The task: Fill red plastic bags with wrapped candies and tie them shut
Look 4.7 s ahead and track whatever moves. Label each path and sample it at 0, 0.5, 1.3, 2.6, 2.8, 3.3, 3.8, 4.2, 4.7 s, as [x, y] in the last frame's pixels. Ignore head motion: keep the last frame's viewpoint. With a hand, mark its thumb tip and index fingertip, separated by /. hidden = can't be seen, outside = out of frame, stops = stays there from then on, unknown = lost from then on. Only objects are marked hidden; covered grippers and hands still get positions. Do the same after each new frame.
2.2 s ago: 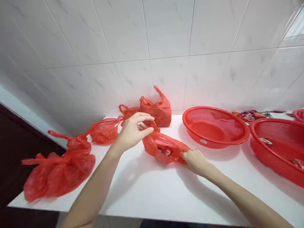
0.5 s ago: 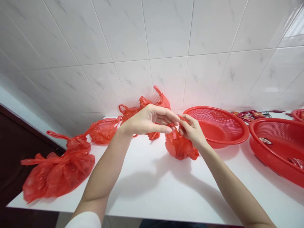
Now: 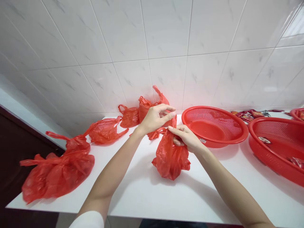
red plastic bag with candies: [171, 157] [174, 152] [172, 150] [156, 147] [153, 154] [104, 138] [101, 138] stops
red plastic colander: [215, 126] [215, 126] [215, 126] [215, 126] [215, 126] [215, 126] [215, 126] [218, 124] outside
red plastic colander: [280, 148] [280, 148] [280, 148] [280, 148] [280, 148] [280, 148] [280, 148] [280, 148] outside
left hand: [176, 114]/[176, 112] [173, 140]/[174, 141] [174, 134]/[175, 134] [158, 139]/[160, 135] [156, 148]/[152, 132] [104, 130]/[100, 128] [154, 130]/[155, 129] [201, 173]/[208, 176] [284, 148]/[277, 151]
right hand: [168, 126]/[180, 138] [170, 123]/[166, 130] [173, 130]/[171, 136] [162, 146]/[161, 152] [156, 142]/[152, 146] [168, 154]/[166, 154] [203, 135]/[198, 143] [209, 132]/[208, 137] [294, 121]/[290, 126]

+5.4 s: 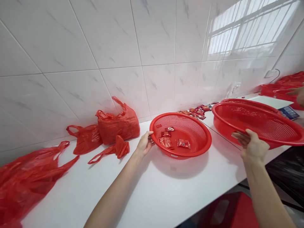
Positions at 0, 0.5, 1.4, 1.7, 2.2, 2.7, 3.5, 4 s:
red plastic colander: [257, 125] [205, 130] stops
red plastic bag: [119, 148] [119, 148] [121, 152] [131, 149] [129, 157] [127, 152] [128, 173] [133, 169]
right hand: [245, 130]/[245, 133] [207, 133]/[206, 141] [208, 137]/[208, 143] [169, 161]/[169, 154] [142, 150]/[146, 156] [146, 148]/[148, 155] [139, 160]/[140, 158] [144, 151]/[143, 154]

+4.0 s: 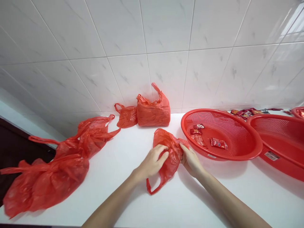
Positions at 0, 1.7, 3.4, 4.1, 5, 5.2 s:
red plastic bag: [167, 155] [167, 164] [174, 162] stops
bunch of red wrapped candies: [205, 139] [205, 139] [197, 133] [196, 133] [202, 144] [202, 143]
left hand: [166, 150]/[169, 151] [153, 160]/[158, 163] [158, 143]/[156, 146] [147, 139]/[147, 142] stops
right hand: [177, 142]/[174, 144] [174, 162]/[171, 163] [192, 141]/[197, 122] [196, 139]/[189, 131] [195, 144]/[187, 137] [197, 140]/[189, 136]

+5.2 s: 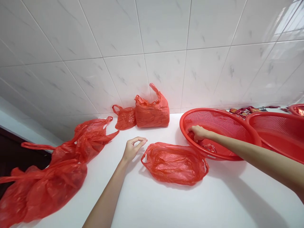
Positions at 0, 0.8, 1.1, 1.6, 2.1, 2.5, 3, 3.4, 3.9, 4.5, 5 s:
bunch of red wrapped candies: [202, 143] [202, 144] [204, 141] [203, 144] [203, 143] [208, 143] [205, 142] [200, 142] [199, 139] [200, 128] [172, 168]
left hand: [146, 141]/[146, 143] [147, 141]/[147, 143] [147, 140]/[146, 143] [147, 141]/[146, 143] [147, 141]/[147, 143] [148, 141]/[147, 143] [148, 142]/[147, 144] [148, 142]/[148, 144] [148, 142]/[147, 145] [149, 143]/[151, 142] [154, 154]/[156, 152]
right hand: [197, 141]/[190, 136] [206, 150]/[197, 145] [204, 139]/[199, 136] [199, 147]/[189, 141] [197, 142]/[192, 140] [209, 147]/[205, 142] [206, 146]/[201, 141] [198, 145]/[192, 142] [198, 143]/[192, 138] [192, 126]/[194, 122] [165, 165]/[174, 155]

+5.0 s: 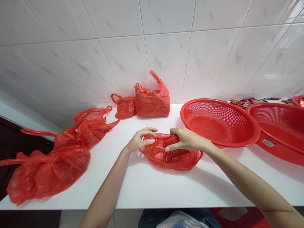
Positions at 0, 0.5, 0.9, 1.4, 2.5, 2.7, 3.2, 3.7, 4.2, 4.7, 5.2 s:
red plastic bag: [171, 153] [170, 152] [170, 153] [168, 147] [166, 137] [168, 128] [166, 138] [174, 139] [176, 144] [172, 146] [173, 145]
left hand: [155, 141]/[156, 139] [146, 142]/[156, 140] [168, 151]/[173, 142] [149, 145]/[157, 134] [132, 111]/[132, 105] [125, 95]/[121, 84] [170, 110]/[168, 93] [165, 106]/[162, 93] [157, 114]/[157, 109] [180, 109]/[183, 104] [168, 131]/[173, 134]
right hand: [165, 150]/[174, 142] [182, 147]/[168, 138] [183, 146]/[167, 138] [182, 153]/[168, 138] [206, 122]/[193, 123] [209, 86]/[199, 85] [169, 103]/[163, 103] [183, 111]/[175, 116] [178, 111]/[176, 116] [164, 121]/[165, 128] [169, 111]/[164, 121]

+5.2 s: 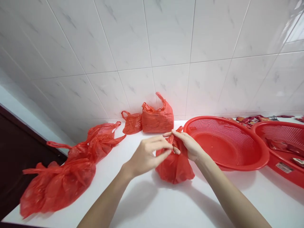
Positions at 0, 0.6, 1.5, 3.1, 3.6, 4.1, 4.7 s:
red plastic bag: [175, 163] [174, 162] [169, 158] [130, 161] [101, 159] [72, 158] [71, 163]
left hand: [170, 148]/[174, 151] [171, 144]/[173, 134] [160, 134]/[159, 138] [127, 146]/[126, 147] unknown
right hand: [171, 129]/[167, 139] [170, 133]/[167, 143] [182, 141]/[177, 140] [179, 159]/[175, 154] [191, 168]/[190, 171] [192, 172]/[192, 178] [191, 167]/[193, 175]

